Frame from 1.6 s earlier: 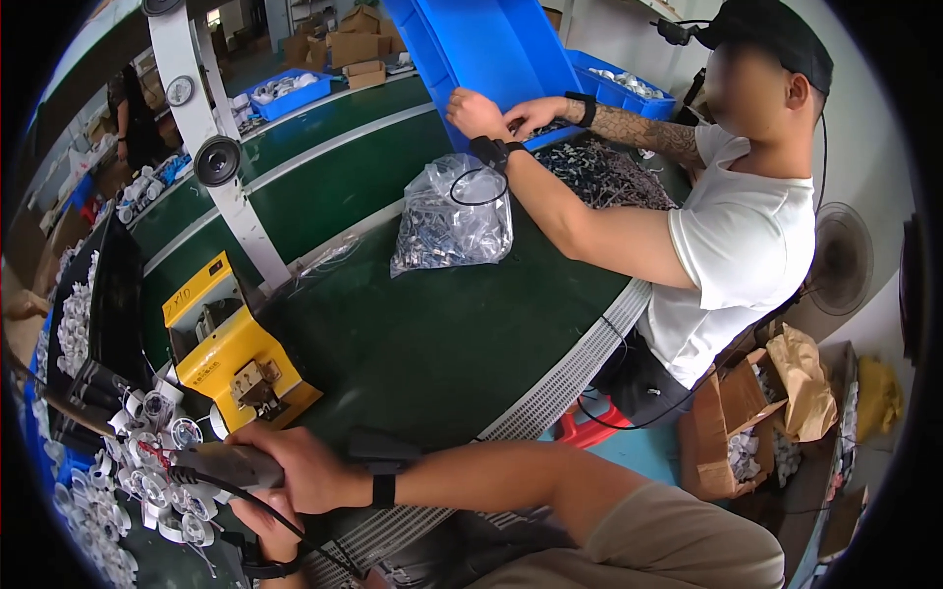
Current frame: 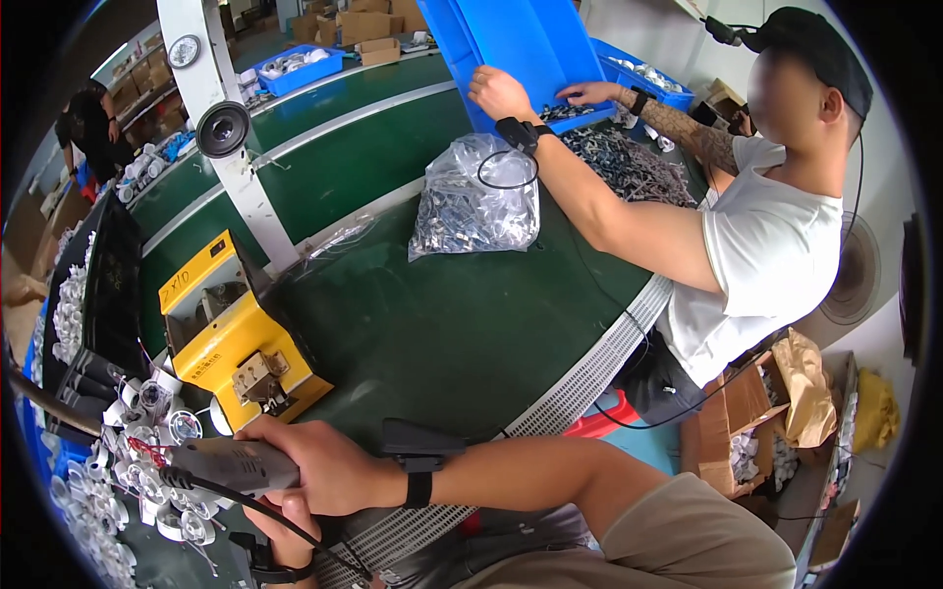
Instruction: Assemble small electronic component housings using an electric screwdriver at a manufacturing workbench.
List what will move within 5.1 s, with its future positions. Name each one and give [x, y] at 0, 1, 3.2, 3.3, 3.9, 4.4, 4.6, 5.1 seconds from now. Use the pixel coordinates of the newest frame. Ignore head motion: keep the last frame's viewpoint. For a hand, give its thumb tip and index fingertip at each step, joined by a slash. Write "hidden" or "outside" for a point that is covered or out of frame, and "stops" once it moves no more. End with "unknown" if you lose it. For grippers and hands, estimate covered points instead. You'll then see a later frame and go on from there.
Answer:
grey electric screwdriver: [236, 465] [238, 459] [246, 455] [246, 455] [197, 443] [210, 426] [208, 425] [225, 409]
clear plastic bag of small parts: [476, 203] [476, 203] [476, 203] [476, 203] [476, 203] [476, 203] [476, 203] [451, 202]
left hand: [295, 501]/[242, 449] [290, 492]/[245, 447] [301, 487]/[248, 439] [302, 487]/[249, 438] [259, 443]/[245, 427] [271, 436]/[251, 417] [268, 435]/[244, 411] [282, 432]/[259, 409]
right hand: [271, 487]/[247, 437] [266, 485]/[248, 434] [267, 490]/[250, 431] [267, 490]/[251, 430] [325, 432]/[273, 391] [469, 197]/[458, 184] [468, 201]/[461, 193] [474, 188]/[486, 140]

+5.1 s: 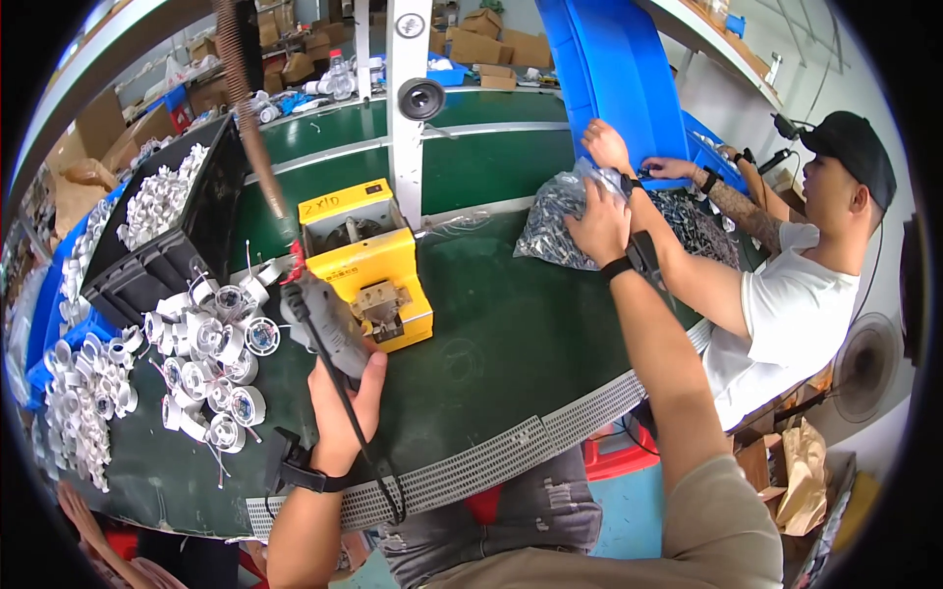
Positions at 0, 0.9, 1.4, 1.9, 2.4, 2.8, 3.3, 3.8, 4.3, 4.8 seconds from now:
grey electric screwdriver: [330, 324] [336, 302] [344, 302] [331, 314] [334, 309] [344, 305] [335, 362] [347, 385] [351, 387] [386, 371]
clear plastic bag of small parts: [563, 221] [544, 182] [562, 243] [551, 231] [573, 191] [565, 210] [529, 217] stops
left hand: [380, 358]/[362, 335] [380, 344]/[366, 326] [381, 342]/[366, 321] [382, 348]/[366, 326] [382, 346]/[366, 328] [388, 351]/[376, 332] [433, 435]/[438, 411] [430, 456]/[433, 431] [430, 456]/[435, 434] [445, 451]/[459, 423]
right hand: [575, 218]/[594, 181] [623, 24]/[630, 40] [563, 174]/[574, 164] [583, 216]/[620, 179] [616, 151]/[607, 157] [600, 181]/[594, 184] [398, 370]/[379, 313] [400, 422]/[362, 405] [401, 431]/[368, 410] [424, 437]/[373, 398]

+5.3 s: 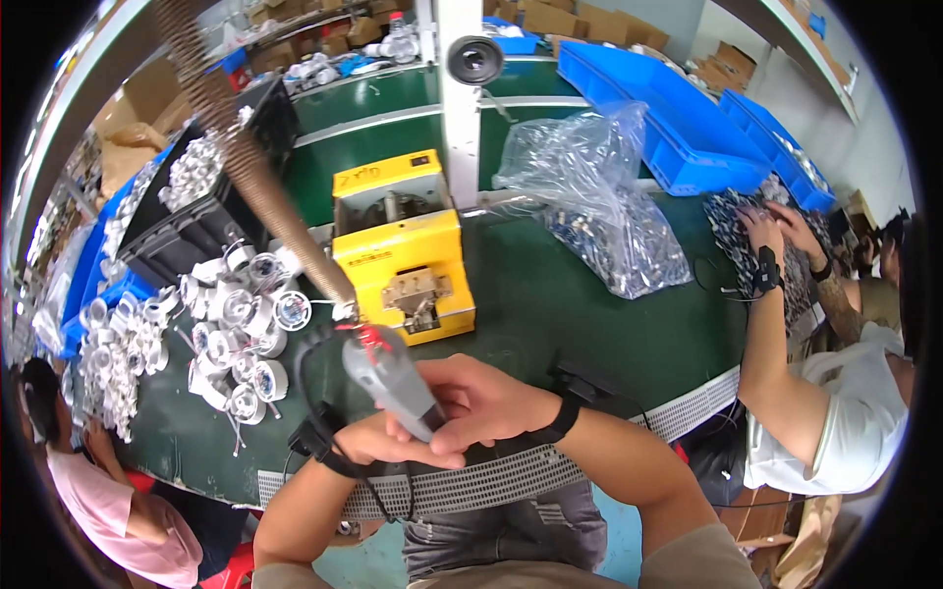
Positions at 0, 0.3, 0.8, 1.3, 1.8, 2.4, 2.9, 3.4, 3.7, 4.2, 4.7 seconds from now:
grey electric screwdriver: [395, 383] [352, 383] [351, 367] [352, 369] [351, 363] [397, 347] [417, 321] [362, 335] [372, 363] [439, 312] [446, 314]
left hand: [465, 466]/[476, 442] [445, 469]/[459, 440] [440, 464]/[455, 435] [438, 459]/[454, 433] [437, 446]/[441, 419] [473, 443]/[475, 407] [476, 413]/[474, 383] [445, 420]/[438, 378] [441, 459]/[448, 403] [482, 438]/[479, 407] [482, 438]/[461, 425]
right hand: [430, 450]/[399, 416] [414, 455]/[371, 404] [414, 443]/[370, 397] [410, 433]/[371, 388] [408, 425]/[371, 370] [430, 417]/[399, 370] [450, 422]/[405, 351] [417, 379]/[383, 359] [435, 451]/[382, 382] [425, 410]/[421, 375] [426, 397]/[421, 364]

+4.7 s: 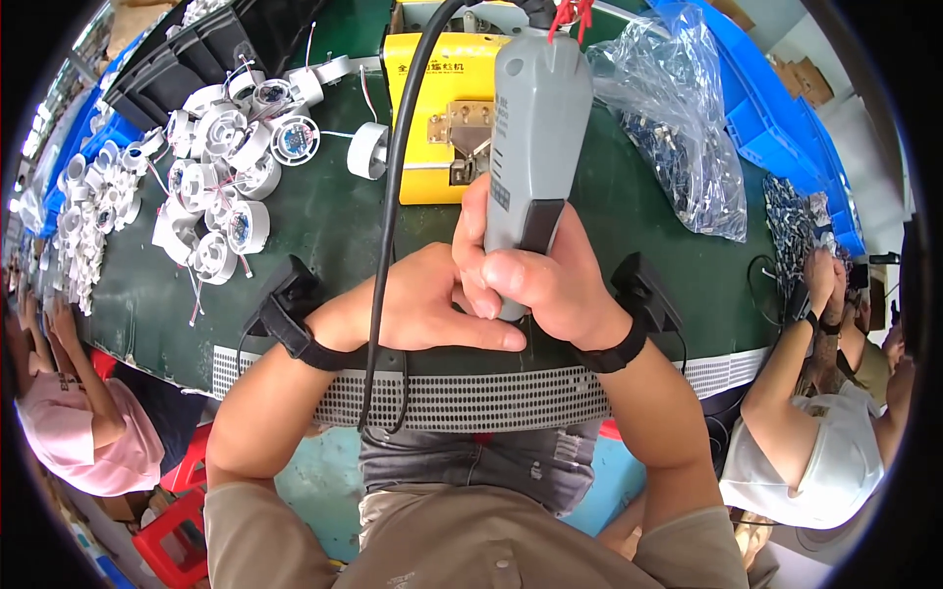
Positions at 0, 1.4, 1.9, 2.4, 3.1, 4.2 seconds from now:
grey electric screwdriver: [533, 155] [508, 208] [470, 209] [450, 205] [447, 210] [509, 211]
left hand: [511, 343]/[485, 320] [487, 396]/[505, 342] [488, 384]/[497, 345] [478, 377]/[490, 343] [482, 380]/[496, 337] [477, 373]/[495, 327]
right hand: [480, 264]/[469, 221] [583, 361]/[442, 303] [504, 361]/[438, 299] [478, 357]/[431, 308] [476, 364]/[433, 321] [505, 340]/[436, 276]

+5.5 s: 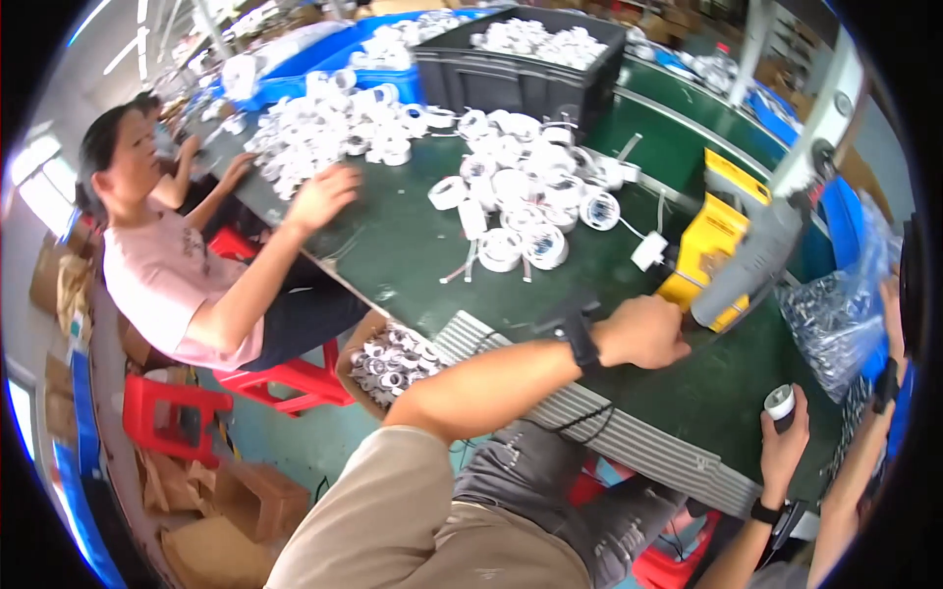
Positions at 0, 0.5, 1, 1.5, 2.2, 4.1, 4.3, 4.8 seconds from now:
round white housing with wires: [779, 402] [705, 358] [687, 357] [680, 363] [691, 342] [694, 344] [697, 345] [679, 347]
left hand: [681, 349]/[662, 341] [722, 339]/[683, 381] [674, 386]/[712, 348] [662, 380]/[706, 371] [699, 315]/[710, 324] [698, 338]/[717, 308] [701, 341]/[719, 298] [686, 349]/[701, 331]
right hand: [771, 415]/[795, 383] [699, 382]/[714, 328] [729, 352]/[729, 328] [708, 361]/[692, 367] [704, 364]/[715, 372] [692, 356]/[708, 339] [695, 350]/[710, 329] [708, 296]/[722, 280]

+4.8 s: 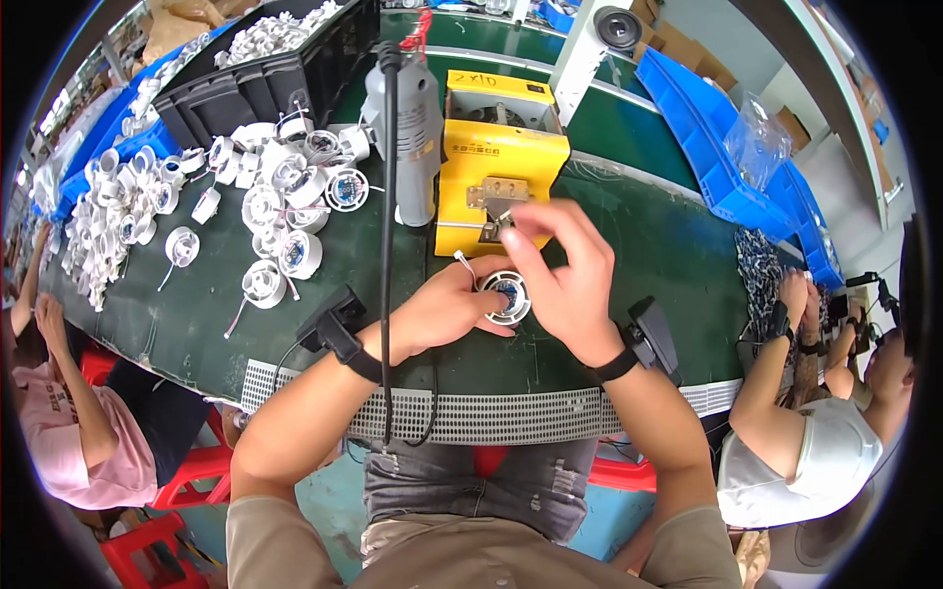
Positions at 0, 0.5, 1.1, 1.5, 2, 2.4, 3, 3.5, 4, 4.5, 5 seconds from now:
grey electric screwdriver: [408, 140] [630, 123] [604, 105] [606, 130] [593, 184] [578, 187] [583, 201] [489, 166] [430, 139] [389, 121] [464, 173]
round white housing with wires: [504, 297] [503, 292] [505, 290] [501, 287] [497, 289] [500, 291] [485, 303] [346, 211] hidden hidden hidden
left hand: [510, 298]/[527, 269] [508, 287]/[524, 270] [505, 283]/[520, 268] [502, 279]/[515, 265] [498, 278]/[515, 267] [500, 278]/[517, 267] [496, 280]/[506, 270] [364, 225]/[367, 194] [347, 217]/[354, 186] [295, 163]/[295, 134] [344, 204]/[340, 169]
right hand: [504, 237]/[517, 211] [587, 117]/[605, 91] [566, 105]/[574, 94] [572, 128]/[576, 113] [551, 200]/[554, 166] [535, 208]/[543, 171] [507, 247]/[524, 190] [472, 218]/[518, 171] [405, 196]/[451, 152] [360, 184]/[414, 127] [453, 221]/[502, 169]

